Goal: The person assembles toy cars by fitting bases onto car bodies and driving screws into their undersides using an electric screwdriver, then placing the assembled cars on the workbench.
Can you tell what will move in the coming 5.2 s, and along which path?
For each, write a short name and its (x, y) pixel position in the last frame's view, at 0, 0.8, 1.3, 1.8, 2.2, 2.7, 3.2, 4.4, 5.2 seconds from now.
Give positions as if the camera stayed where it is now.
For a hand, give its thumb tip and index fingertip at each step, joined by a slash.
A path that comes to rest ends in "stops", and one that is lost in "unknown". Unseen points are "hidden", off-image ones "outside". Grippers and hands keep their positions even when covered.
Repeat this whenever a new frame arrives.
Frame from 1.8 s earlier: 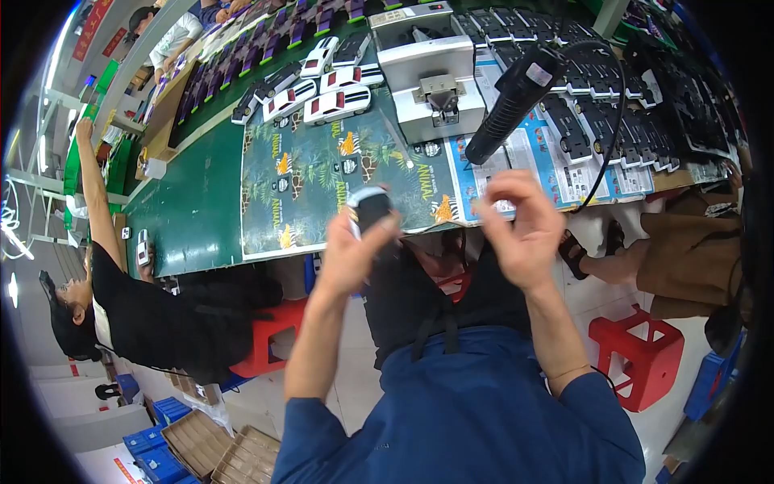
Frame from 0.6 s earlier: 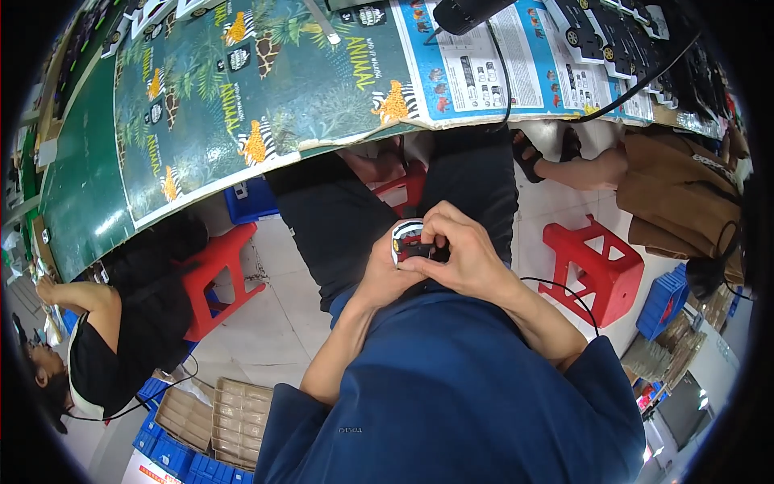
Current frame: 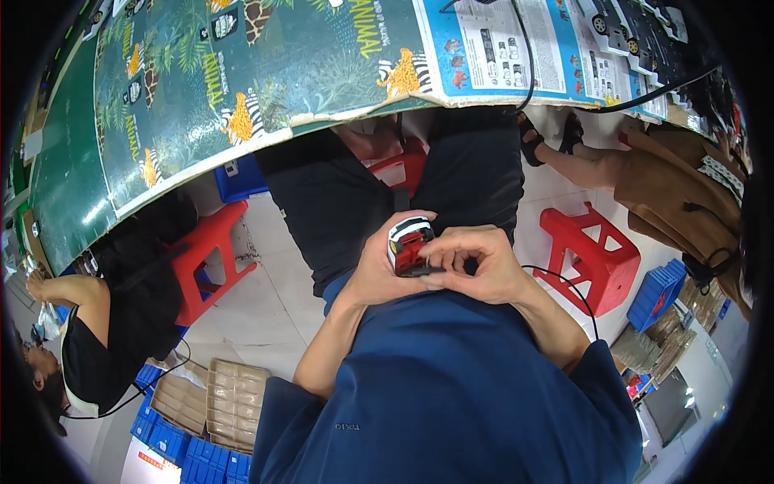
white toy car: (410, 244) (395, 233) (391, 234) (392, 237) (398, 237) (396, 235) (397, 235) (295, 129) (303, 128)
black toy car base: (418, 267) (429, 240) (421, 240) (406, 243) (403, 240) (399, 238) (399, 238) (298, 130) (305, 129)
left hand: (438, 287)/(431, 218) (424, 254)/(415, 203) (412, 245)/(409, 200) (360, 207)/(415, 202) (361, 203)/(411, 199) (410, 220)/(412, 201) (407, 216)/(411, 201) (288, 80)/(295, 64) (305, 80)/(304, 67)
right hand: (434, 280)/(425, 260) (436, 222)/(429, 209) (424, 215)/(419, 202) (408, 215)/(409, 209) (404, 213)/(403, 196) (410, 199)/(408, 189) (414, 195)/(406, 192) unknown

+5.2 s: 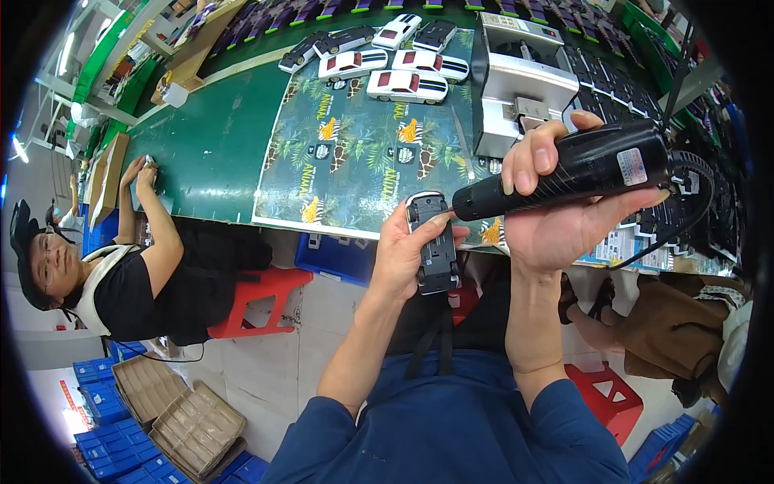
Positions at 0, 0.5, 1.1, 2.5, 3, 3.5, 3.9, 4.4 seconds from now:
white toy car: (432, 242) (431, 243) hidden (432, 248) (432, 248) (436, 245) (434, 248) (439, 284)
black toy car base: (433, 243) (432, 244) hidden (434, 249) (433, 249) (437, 247) (434, 250) (441, 286)
black electric screwdriver: (566, 168) (547, 190) (549, 205) (547, 180) (554, 188) (560, 215) (563, 226) (575, 279)
right hand: (658, 211)/(573, 107) (625, 234)/(540, 151) (601, 252)/(534, 170) (590, 217)/(505, 164) (606, 267)/(485, 150) (573, 291)/(522, 178) (640, 322)/(561, 197) (631, 367)/(573, 255)

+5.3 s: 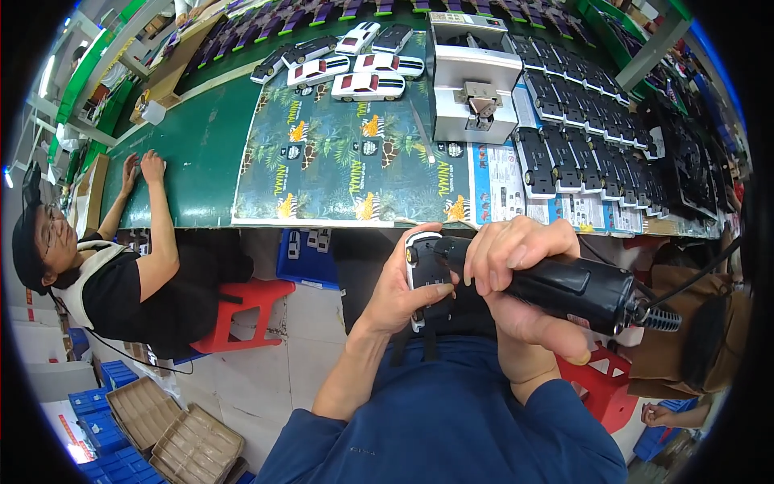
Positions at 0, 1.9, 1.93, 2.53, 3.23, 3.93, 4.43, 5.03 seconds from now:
white toy car: (428, 278) (430, 276) (430, 276) (434, 277) (427, 237) (406, 191) (407, 186) (398, 185)
black toy car base: (432, 278) (431, 277) (431, 277) (436, 278) (428, 238) (406, 191) (407, 186) (398, 185)
black electric screwdriver: (544, 281) (538, 227) (538, 229) (541, 235) (552, 193) (529, 199) (524, 189) (517, 181)
left hand: (452, 288)/(439, 224) (444, 256)/(447, 243) (444, 255)/(447, 242) (455, 259)/(458, 242) (436, 209)/(436, 194) (420, 191)/(402, 147) (428, 199)/(416, 161) (416, 195)/(406, 160)
right hand: (567, 376)/(529, 260) (562, 236)/(526, 206) (563, 236)/(526, 206) (505, 296)/(511, 243) (590, 214)/(558, 168) (557, 213)/(524, 188) (540, 189)/(511, 175) (536, 182)/(508, 167)

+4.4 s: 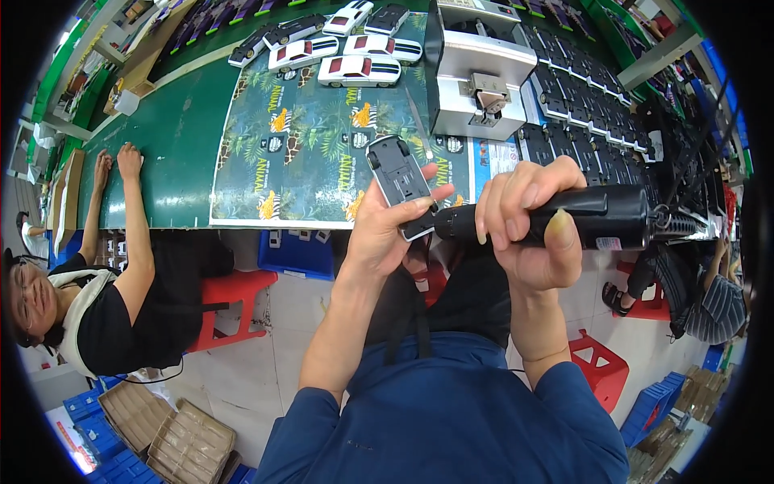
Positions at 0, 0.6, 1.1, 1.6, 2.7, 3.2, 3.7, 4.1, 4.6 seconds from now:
black electric screwdriver: (550, 219) (544, 210) (553, 190) (588, 97) (547, 71) (557, 187) (561, 186) (552, 187) (541, 209)
left hand: (426, 204)/(412, 158) (412, 197)/(400, 157) (415, 198)/(406, 155) (418, 200)/(405, 157) (420, 190)/(404, 151) (421, 185)/(404, 152) (423, 186)/(411, 153) (421, 185)/(409, 156) (407, 167)/(409, 159)
right hand: (570, 225)/(534, 199) (567, 216)/(532, 190) (550, 188)/(545, 168) (560, 55)/(566, 64) (519, 26)/(519, 48) (530, 176)/(520, 168) (521, 182)/(516, 167) (492, 201)/(499, 181) (474, 255)/(488, 204)

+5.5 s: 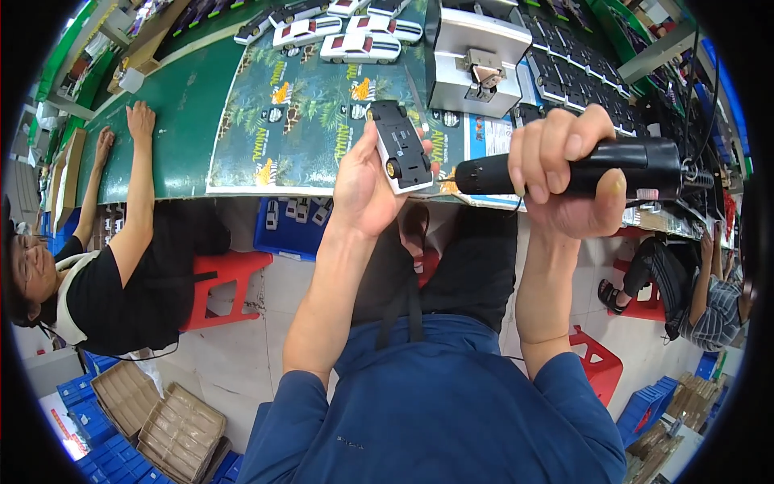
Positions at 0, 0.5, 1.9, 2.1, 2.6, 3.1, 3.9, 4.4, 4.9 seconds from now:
white toy car: (400, 146) (474, 153) (485, 147) (468, 108) (519, 65) (464, 81) (411, 48) (260, 117) hidden
black toy car base: (403, 145) (478, 157) (490, 150) (474, 111) (528, 68) (470, 82) hidden hidden hidden
black electric screwdriver: (571, 171) (554, 126) (561, 133) (555, 139) (593, 184) (561, 175) (578, 174) (560, 165) (611, 204)
left hand: (366, 126)/(405, 120) (455, 121)/(484, 129) (460, 126)/(496, 138) (439, 90)/(482, 92) (487, 51)/(533, 46) (415, 68)/(487, 62) (413, 86)/(391, 32) (243, 139)/(247, 103) (371, 171)/(372, 165)
right hand: (624, 188)/(578, 150) (511, 113)/(518, 75) (520, 118)/(525, 87) (518, 125)/(527, 81) (639, 171)/(612, 107) (533, 167)/(539, 108) (607, 139)/(586, 111) (588, 122)/(562, 100) (651, 202)/(608, 153)

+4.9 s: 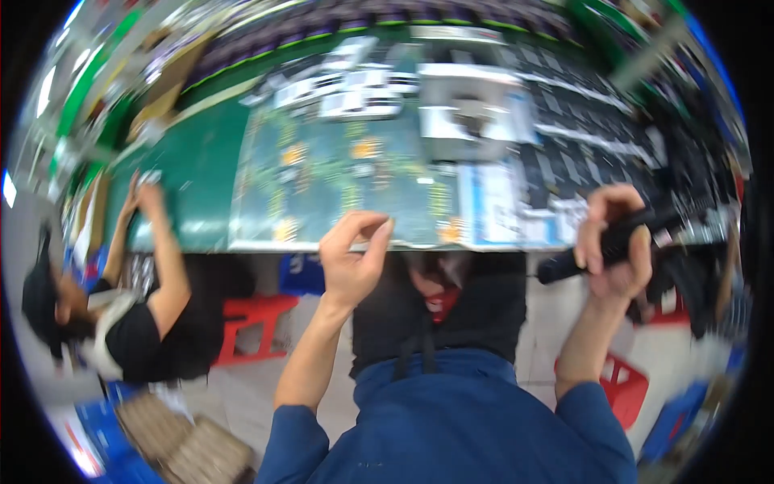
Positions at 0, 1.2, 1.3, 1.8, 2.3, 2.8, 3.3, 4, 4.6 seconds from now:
black electric screwdriver: (607, 244) (589, 115) (580, 108) (528, 84) (532, 137) (524, 143) (517, 144) (565, 118) (541, 149)
white toy car with black base: hidden (421, 203) (421, 204) (425, 207) (431, 212) (432, 216) (430, 216) (406, 202) (411, 198)
left hand: (385, 226)/(385, 220) (420, 184)/(422, 178) (422, 186)/(423, 180) (430, 189)/(432, 183) (441, 194)/(442, 182) (445, 197)/(445, 186) (446, 202)/(445, 187) (416, 205)/(403, 163) (424, 198)/(404, 160)
right hand: (647, 238)/(605, 192) (580, 81)/(580, 78) (555, 73)/(558, 74) (491, 39)/(499, 63) (511, 111)/(499, 113) (471, 132)/(480, 130) (471, 95)/(488, 112) (574, 58)/(571, 67) (526, 82)/(520, 101)

